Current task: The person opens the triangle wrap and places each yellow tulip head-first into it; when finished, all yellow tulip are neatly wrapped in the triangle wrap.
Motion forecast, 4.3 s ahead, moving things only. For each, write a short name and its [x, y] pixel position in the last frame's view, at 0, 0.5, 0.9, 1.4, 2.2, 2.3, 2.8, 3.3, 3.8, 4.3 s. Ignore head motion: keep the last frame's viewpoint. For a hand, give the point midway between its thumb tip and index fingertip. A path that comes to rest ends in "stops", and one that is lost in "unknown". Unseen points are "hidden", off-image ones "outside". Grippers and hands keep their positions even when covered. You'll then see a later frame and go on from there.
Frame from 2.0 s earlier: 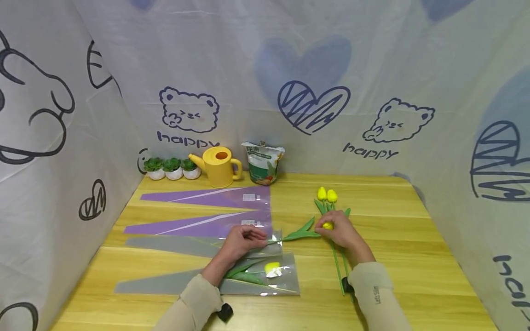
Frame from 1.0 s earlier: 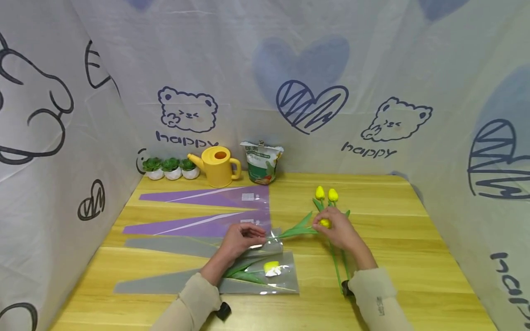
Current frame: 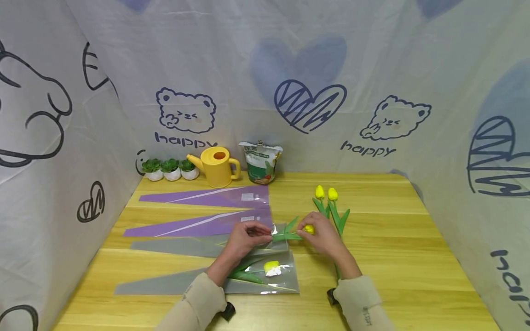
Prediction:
yellow tulip: [285, 235] [280, 237] [277, 238] [278, 242] [278, 240] [277, 240] [270, 243] [267, 244] [262, 239] [259, 239]
right hand: [294, 229] [288, 231] [284, 233] [290, 231] [295, 229] [294, 229] [287, 231] stops

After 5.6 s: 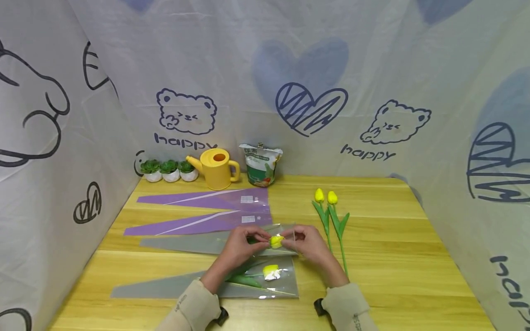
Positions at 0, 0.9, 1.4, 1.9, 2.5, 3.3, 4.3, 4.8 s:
gray triangle wrap: [219, 244] [219, 244] [220, 244] [220, 244] [218, 246] [211, 249] stops
right hand: [279, 236] [284, 233] [290, 229] [288, 234] [300, 228] [337, 235] [332, 238] [333, 240]

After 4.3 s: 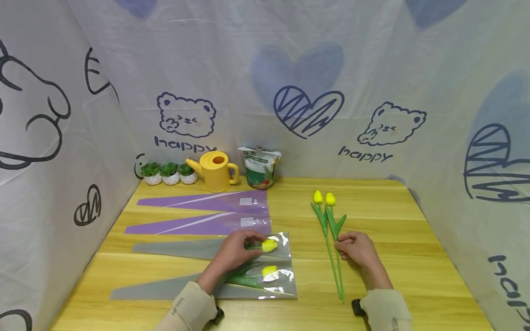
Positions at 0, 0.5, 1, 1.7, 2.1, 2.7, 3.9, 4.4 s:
left hand: [263, 242] [263, 242] [260, 226] [258, 222] [258, 221] [256, 220] [255, 218] [252, 214]

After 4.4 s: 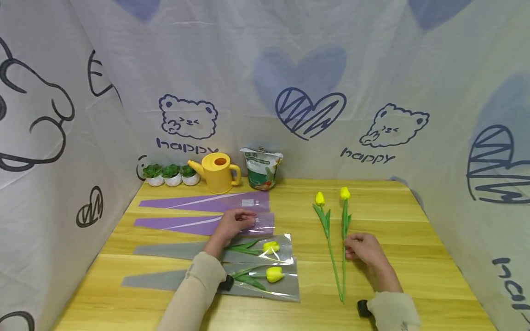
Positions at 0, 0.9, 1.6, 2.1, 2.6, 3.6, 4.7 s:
yellow tulip: [344, 231] [355, 204] [341, 208] [325, 211] [306, 212] [291, 213] [287, 220]
right hand: [340, 237] [342, 211] [324, 209] [309, 212] [291, 214] [277, 216] [292, 219]

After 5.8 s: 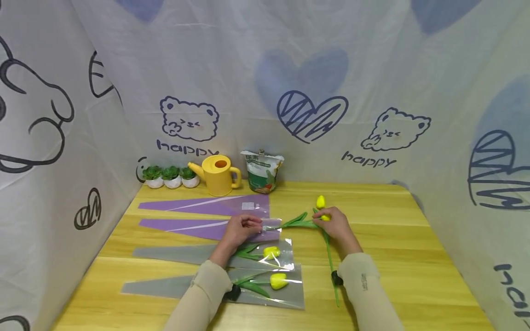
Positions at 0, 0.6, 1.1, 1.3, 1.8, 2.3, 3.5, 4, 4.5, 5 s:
yellow tulip: [289, 224] [289, 222] [287, 222] [284, 222] [278, 223] [275, 224] [273, 229] [272, 227] [268, 228] [264, 229]
left hand: [260, 222] [260, 221] [261, 219] [261, 218] [265, 217] [268, 216] [267, 219] [268, 218] stops
right hand: [309, 216] [311, 216] [307, 216] [304, 216] [295, 218] [289, 219] [295, 228] [293, 222] [291, 218] [288, 220]

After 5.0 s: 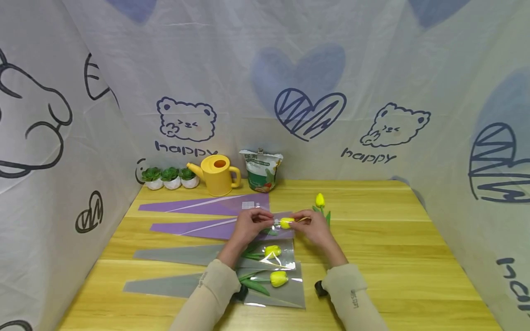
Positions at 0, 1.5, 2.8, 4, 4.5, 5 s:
yellow tulip: [327, 220] [327, 220] [327, 220] [329, 240] stops
right hand: [288, 218] [283, 225] [331, 232] [322, 240] stops

